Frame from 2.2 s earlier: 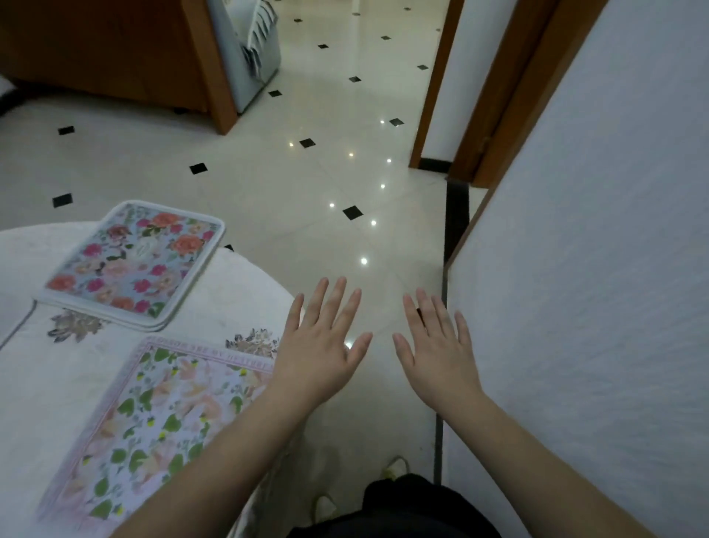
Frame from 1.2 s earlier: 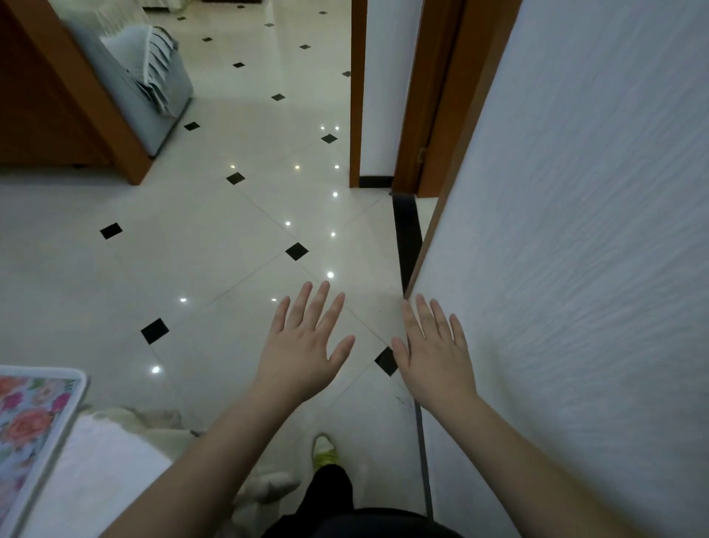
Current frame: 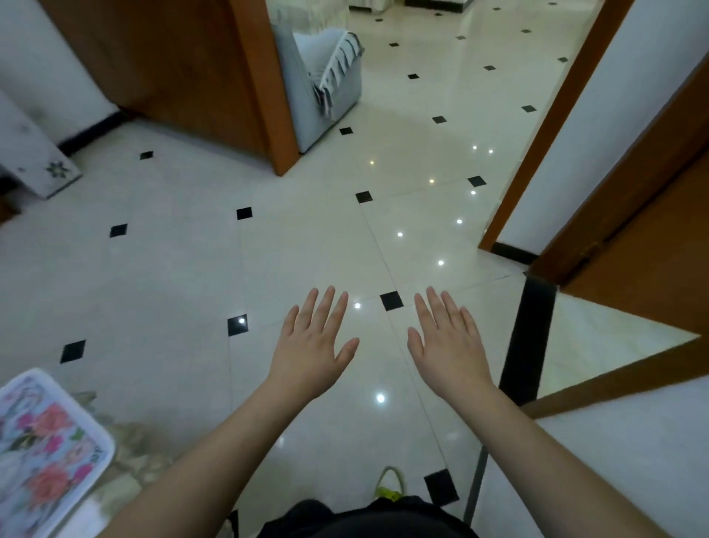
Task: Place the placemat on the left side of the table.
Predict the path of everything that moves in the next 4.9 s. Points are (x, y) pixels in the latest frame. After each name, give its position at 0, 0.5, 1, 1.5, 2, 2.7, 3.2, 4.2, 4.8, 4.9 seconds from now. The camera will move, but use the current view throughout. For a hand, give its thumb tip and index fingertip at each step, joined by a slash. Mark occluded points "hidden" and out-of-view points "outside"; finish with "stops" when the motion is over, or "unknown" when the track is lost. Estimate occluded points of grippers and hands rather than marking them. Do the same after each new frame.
blue placemat with pink roses: (39, 460) (39, 460) (39, 460) (39, 460) (39, 460) (39, 460) (39, 460) (16, 483) outside outside
left hand: (354, 336)/(341, 289) (261, 295)/(244, 260) (141, 269)/(125, 251) (41, 284)/(15, 275) outside outside outside (25, 504)/outside outside outside
right hand: (413, 324)/(421, 289) (311, 272)/(313, 245) (185, 246)/(193, 229) (84, 247)/(86, 232) (33, 253)/(32, 253) outside outside outside outside outside

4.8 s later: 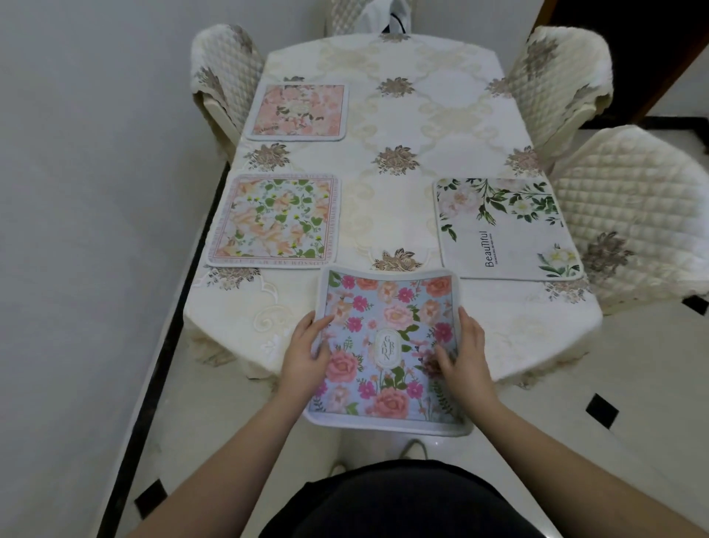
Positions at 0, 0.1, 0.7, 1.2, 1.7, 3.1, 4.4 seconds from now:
blue placemat with pink roses: (388, 348) (386, 348) (393, 351) (535, 420) outside outside outside
left hand: (327, 339)/(334, 318) (329, 335)/(337, 316) (338, 328)/(329, 288) (465, 354)/(471, 300) outside outside outside
right hand: (437, 345)/(460, 309) (442, 339)/(469, 303) (458, 356)/(487, 321) (605, 461)/(672, 433) outside outside outside

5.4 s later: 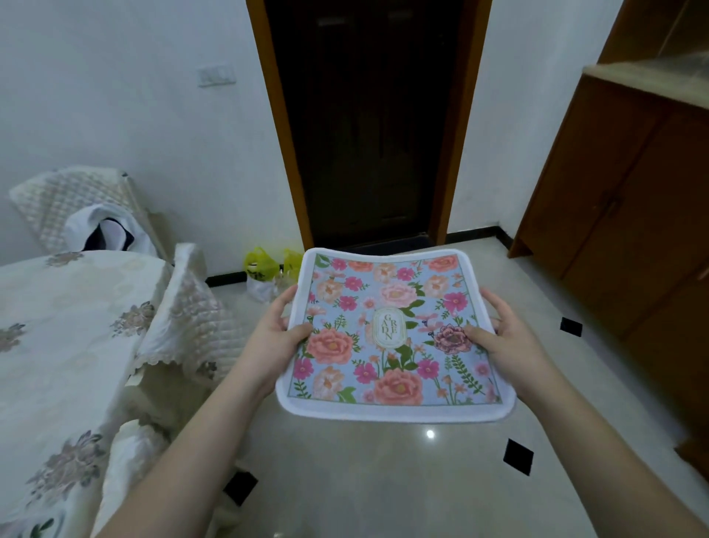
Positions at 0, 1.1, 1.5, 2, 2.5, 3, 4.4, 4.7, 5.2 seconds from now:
blue placemat with pink roses: (389, 329) (257, 229) (241, 219) (257, 185) (226, 188) (189, 188) (111, 233) (93, 253) (84, 284)
left hand: (316, 327)/(302, 287) (205, 244)/(191, 223) (193, 235)/(177, 218) (217, 200)/(200, 187) (188, 205)/(171, 196) (153, 208)/(135, 200) (86, 252)/(55, 262) (63, 276)/(33, 286) (56, 307)/(43, 315)
right hand: (461, 326)/(473, 288) (304, 217)/(307, 196) (283, 207)/(285, 189) (289, 176)/(290, 163) (255, 177)/(254, 166) (216, 175)/(213, 163) (121, 208)/(108, 208) (103, 228)/(91, 230) (90, 257)/(79, 263)

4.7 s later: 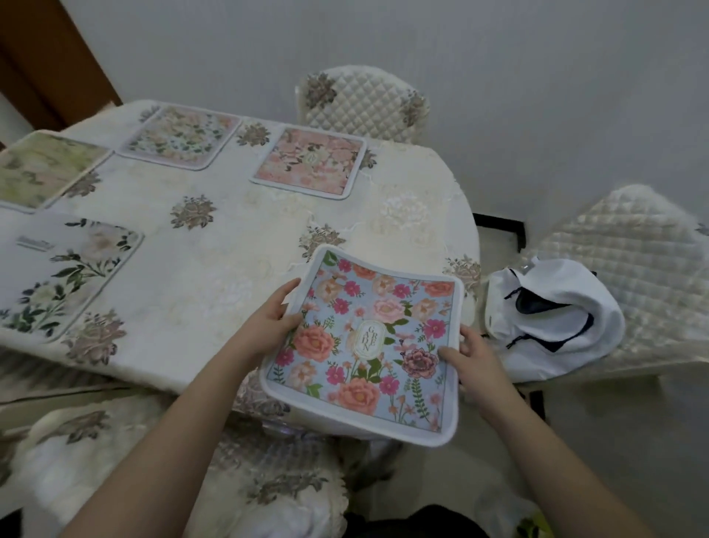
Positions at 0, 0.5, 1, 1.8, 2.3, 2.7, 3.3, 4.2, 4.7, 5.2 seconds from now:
blue placemat with pink roses: (368, 339) (318, 330) (300, 330) (245, 315) (238, 316) stops
left hand: (305, 310)/(300, 278) (250, 311)/(247, 298) (221, 320)/(214, 313) (169, 293)/(169, 290) (156, 304)/(151, 291) (219, 316)/(203, 302) (266, 337)/(239, 334) (262, 357)/(225, 355) (214, 310)/(189, 310) (185, 312)/(161, 308)
right hand: (438, 349)/(442, 327) (380, 330)/(375, 315) (362, 333)/(353, 324) (306, 321)/(300, 319) (298, 317)/(296, 321) (301, 299)/(308, 317) (271, 330)/(256, 319) (290, 281)/(274, 270) (245, 301)/(224, 287) (189, 307)/(171, 297)

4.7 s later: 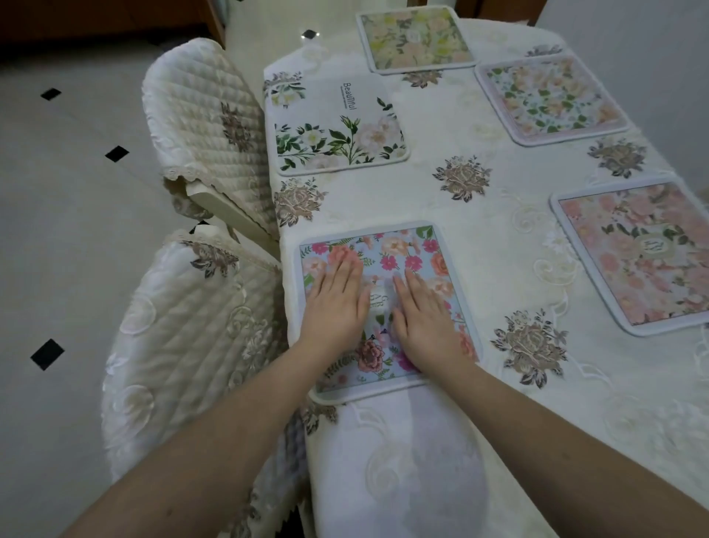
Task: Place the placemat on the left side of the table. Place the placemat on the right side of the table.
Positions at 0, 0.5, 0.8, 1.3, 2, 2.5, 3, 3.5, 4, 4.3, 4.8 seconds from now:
left hand: (365, 287)/(356, 260) (352, 257)/(346, 231) (351, 255)/(346, 229) (348, 263)/(335, 234) (343, 277)/(338, 244) (366, 308)/(359, 284) (351, 320)/(341, 287) (341, 370)/(333, 328) (358, 449)/(340, 394) (368, 473)/(352, 411) outside/(330, 465)
right hand: (397, 306)/(400, 274) (360, 255)/(362, 231) (360, 253)/(359, 230) (368, 253)/(377, 224) (437, 256)/(447, 235) (380, 299)/(381, 271) (416, 306)/(423, 279) (441, 343)/(453, 314) (425, 421)/(435, 376) (427, 453)/(440, 403) outside/(440, 490)

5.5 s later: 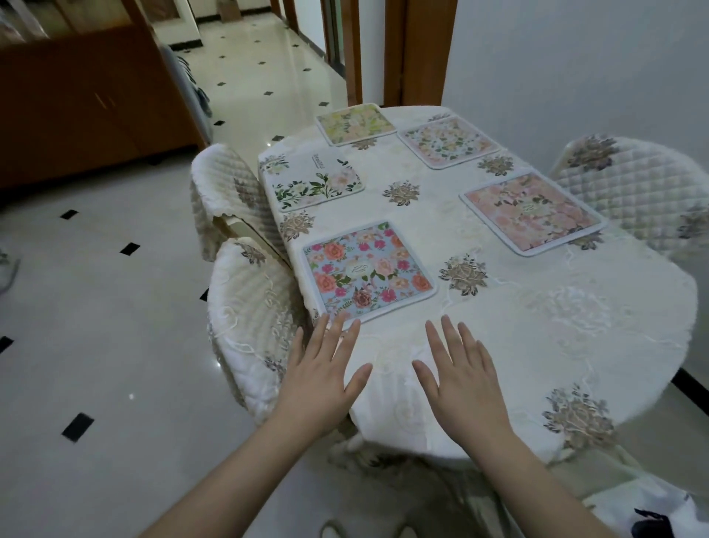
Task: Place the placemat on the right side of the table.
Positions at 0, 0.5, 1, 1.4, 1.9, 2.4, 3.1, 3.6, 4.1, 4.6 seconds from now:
left hand: (368, 361)/(356, 316) (261, 362)/(250, 316) (51, 444)/(61, 415) outside outside (14, 293)/(10, 284) outside (52, 171)/(62, 164) (87, 142)/(92, 136) (105, 118)/(112, 112)
right hand: (419, 355)/(431, 327) (320, 340)/(331, 296) (70, 399)/(117, 360) outside (57, 333)/(85, 308) (46, 265)/(86, 262) outside/(25, 214) (94, 173)/(108, 167) (121, 148)/(134, 144) (130, 123)/(145, 121)

